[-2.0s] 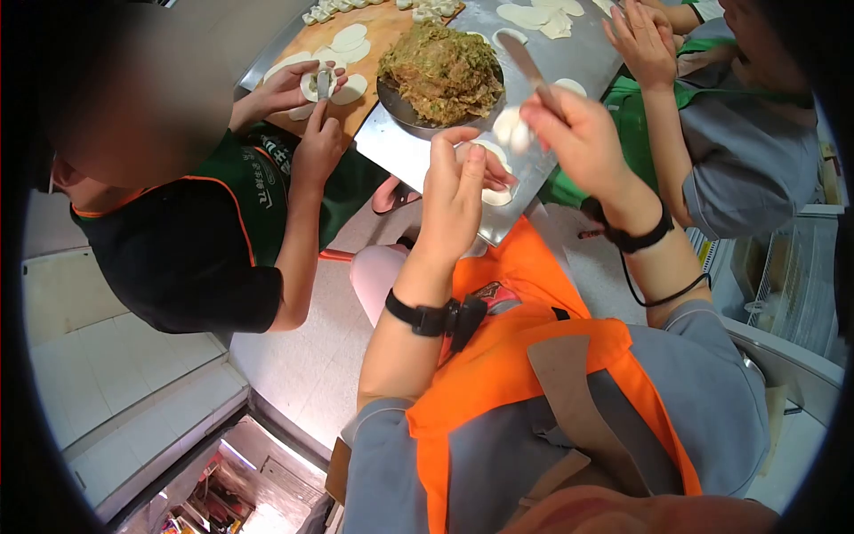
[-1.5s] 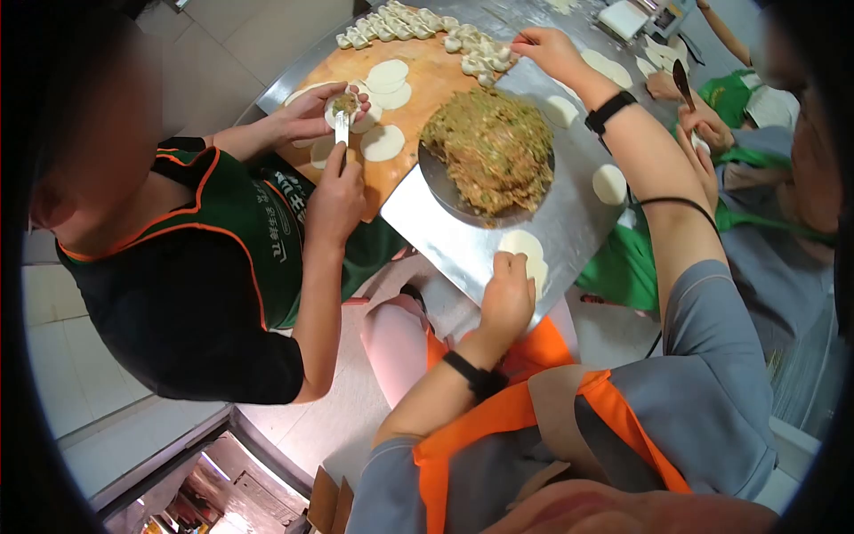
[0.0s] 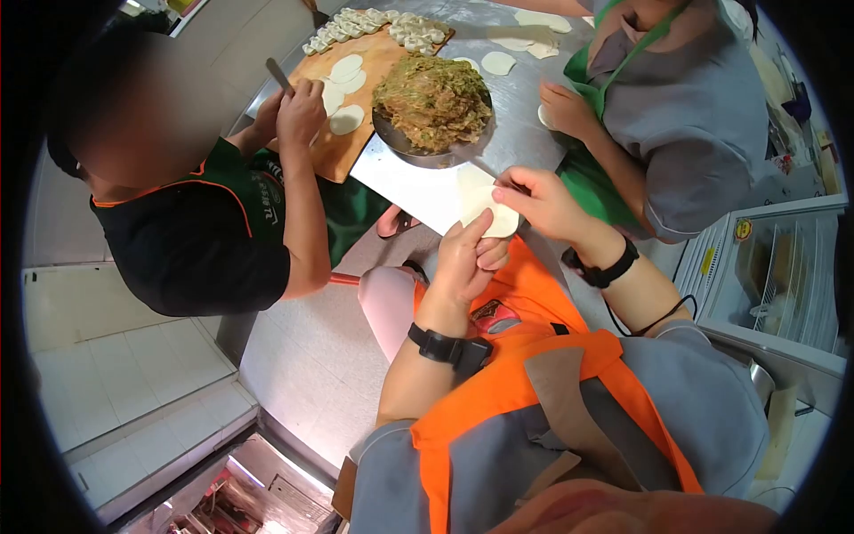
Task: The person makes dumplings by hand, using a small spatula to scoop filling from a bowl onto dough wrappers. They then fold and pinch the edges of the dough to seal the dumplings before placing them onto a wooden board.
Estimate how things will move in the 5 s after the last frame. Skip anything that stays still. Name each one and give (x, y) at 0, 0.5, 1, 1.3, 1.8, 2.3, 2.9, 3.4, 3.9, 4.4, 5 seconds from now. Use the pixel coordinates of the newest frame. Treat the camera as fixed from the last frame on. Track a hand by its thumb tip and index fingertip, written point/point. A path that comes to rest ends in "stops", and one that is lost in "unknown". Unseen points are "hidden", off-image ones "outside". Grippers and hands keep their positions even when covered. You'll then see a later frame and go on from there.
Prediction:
small metal spatula: (486, 171) (470, 141) (449, 184) (459, 169) (482, 148) (479, 183) (523, 182) (558, 202) (491, 242) (541, 177) (508, 45)
dough wrapper / dumpling: (490, 211) (444, 176) (426, 182) (426, 183) (435, 168) (472, 203) (476, 246) (501, 269) (515, 308) (510, 232) (505, 80)
left hand: (486, 212)/(493, 212) (432, 165)/(446, 162) (403, 178)/(427, 164) (404, 168)/(436, 164) (410, 153)/(440, 152) (450, 185)/(482, 183) (501, 248)/(496, 225) (494, 256)/(534, 260) (502, 286)/(520, 261) (508, 244)/(499, 225) (481, 194)/(468, 178)
right hand: (497, 194)/(501, 197) (487, 141)/(479, 138) (478, 195)/(470, 188) (495, 177)/(487, 172) (506, 156)/(505, 169) (504, 199)/(502, 191) (508, 232)/(504, 224) (514, 252)/(523, 242) (511, 273)/(501, 263) (526, 215)/(522, 214) (511, 69)/(513, 74)

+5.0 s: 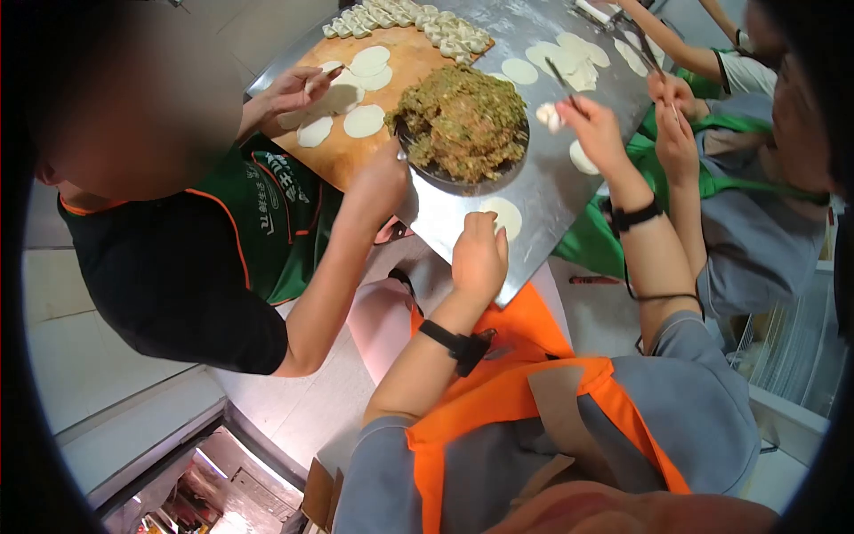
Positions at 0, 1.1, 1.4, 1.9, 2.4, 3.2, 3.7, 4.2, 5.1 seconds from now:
small metal spatula: (560, 80) (544, 71) (532, 153) (503, 184) (490, 220) (562, 137) (538, 114) (533, 117) (485, 196)
dough wrapper / dumpling: (499, 218) (504, 233) (484, 254) (456, 249) (451, 203) (407, 203) (397, 178) (403, 196) (467, 238)
left hand: (504, 234)/(493, 214) (497, 238)/(496, 229) (475, 272)/(482, 247) (446, 238)/(465, 233) (426, 196)/(458, 184) (381, 199)/(405, 185) (377, 168)/(391, 161) (378, 186)/(403, 178) (471, 240)/(477, 231)
right hand: (560, 107)/(558, 111) (565, 89)/(556, 88) (557, 173)/(547, 163) (524, 192)/(515, 186) (523, 236)/(511, 225) (545, 155)/(544, 162) (523, 136)/(522, 137) (530, 139)/(526, 147) (492, 224)/(492, 215)

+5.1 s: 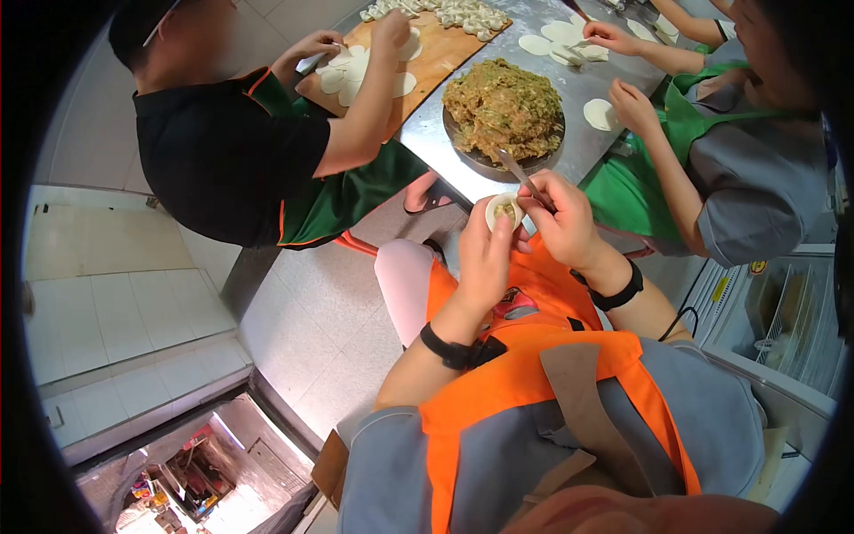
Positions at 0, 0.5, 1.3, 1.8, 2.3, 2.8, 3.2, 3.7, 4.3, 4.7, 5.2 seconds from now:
small metal spatula: (520, 176) (558, 144) (560, 154) (555, 164) (568, 159) (567, 228) (580, 237) (582, 215) (583, 187) (583, 168) (512, 7)
wooden board: (403, 59) (403, 59) (405, 59) (400, 78) (408, 80) stops
dough wrapper / dumpling: (503, 214) (514, 182) (525, 193) (518, 206) (524, 198) (529, 253) (541, 283) (559, 302) (549, 277) (552, 216) (522, 36)
left hand: (507, 212)/(512, 206) (460, 177)/(470, 173) (388, 134)/(383, 130) (397, 169)/(392, 162) (461, 200)/(482, 204) (545, 260)/(532, 240) (553, 290)/(561, 246) (560, 291)/(586, 296) (539, 244)/(572, 236) (545, 229)/(532, 207) (460, 144)/(459, 130)
right hand: (526, 201)/(526, 193) (538, 178)/(538, 183) (543, 187)/(544, 191) (537, 199)/(538, 204) (546, 197)/(545, 193) (559, 250)/(560, 244) (561, 266)/(565, 267) (576, 295)/(585, 284) (561, 248)/(554, 245) (570, 203)/(567, 202) (528, 35)/(530, 36)

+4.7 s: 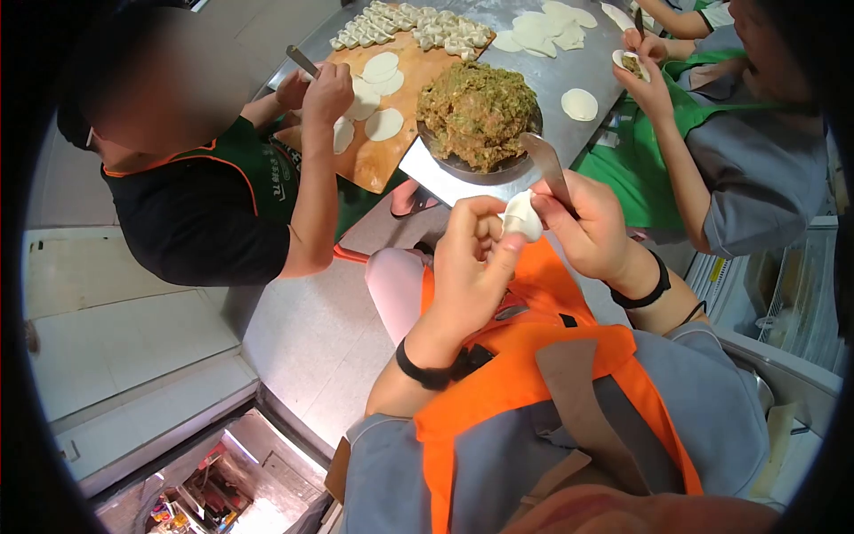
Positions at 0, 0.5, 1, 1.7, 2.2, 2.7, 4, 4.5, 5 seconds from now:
small metal spatula: (547, 167) (471, 7) (387, 30) (506, 24) (548, 95) (539, 164) (533, 170) (504, 171) (496, 196)
dough wrapper / dumpling: (520, 218) (484, 36) hidden hidden hidden hidden hidden hidden hidden
dough wrapper / dumpling: hidden hidden hidden hidden hidden hidden (501, 212) (483, 204) (477, 192)
small stack of dough wrappers: hidden hidden hidden (509, 40) (543, 97) (528, 174) (509, 203) stops
round dough wrapper: hidden hidden hidden hidden (555, 79) (559, 111) stops
left hand: (514, 232)/(501, 210) (427, 154)/(426, 139) (412, 201)/(416, 199) (445, 220)/(452, 218) (461, 237)/(467, 237) (503, 256)/(510, 259) (486, 222)/(479, 207) (478, 195)/(490, 193) (454, 176)/(471, 172)
right hand: (536, 204)/(534, 202) (489, 34)/(492, 35) (406, 26)/(409, 23) (511, 34)/(517, 25) (552, 103)/(558, 100) (525, 183)/(527, 180) (520, 205)/(514, 201) (531, 181)/(518, 170) (528, 211)/(513, 196)

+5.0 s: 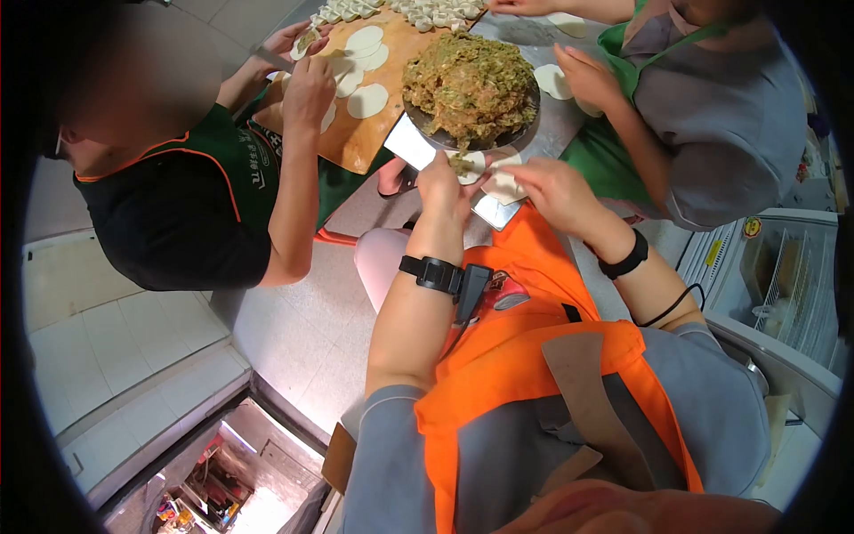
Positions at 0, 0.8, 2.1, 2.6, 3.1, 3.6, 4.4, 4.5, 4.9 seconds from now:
small metal spatula: (487, 170) (475, 194) (565, 238) (522, 257) (543, 224) (566, 170) (442, 7) outside outside
dough wrapper / dumpling: (466, 166) (459, 170) (515, 241) (528, 320) (508, 269) (526, 237) (504, 115) (452, 40) hidden
left hand: (442, 149)/(459, 145) (433, 164)/(460, 152) (505, 240)/(521, 215) (517, 280)/(550, 277) (525, 264)/(527, 218) (502, 242)/(502, 235) (490, 175)/(482, 162) (497, 184)/(486, 159) (490, 190)/(486, 183)
right hand: (521, 185)/(504, 169) (518, 206)/(509, 203) (528, 241)/(542, 233) (527, 283)/(517, 272) (531, 259)/(531, 261) (551, 235)/(539, 231) (523, 109)/(527, 102) (459, 26)/(467, 23) outside

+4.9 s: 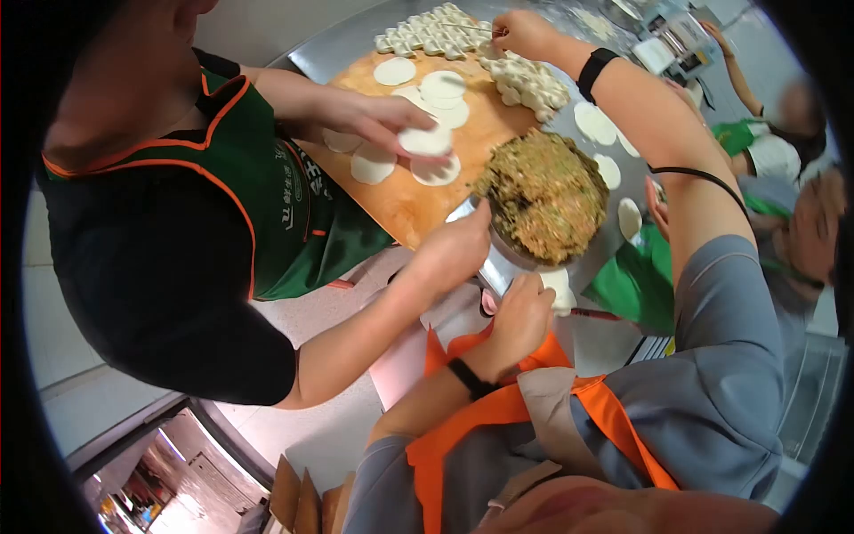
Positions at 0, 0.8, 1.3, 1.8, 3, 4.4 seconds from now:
small metal spatula: (471, 28) (642, 123) (580, 338) (593, 262) (561, 313) (639, 326)
dough wrapper / dumpling: (551, 284) (553, 318) (581, 356) (549, 287) (540, 298) (590, 369)
left hand: (546, 309)/(547, 302) (537, 305)/(555, 303) (587, 351)/(585, 349) (541, 269)/(553, 268) (520, 282)/(545, 274) (604, 377)/(600, 359)
right hand: (495, 40)/(499, 37) (644, 158)/(633, 158) (605, 336)/(605, 329) (609, 280)/(600, 268) (584, 324)/(572, 319) (610, 357)/(611, 351)

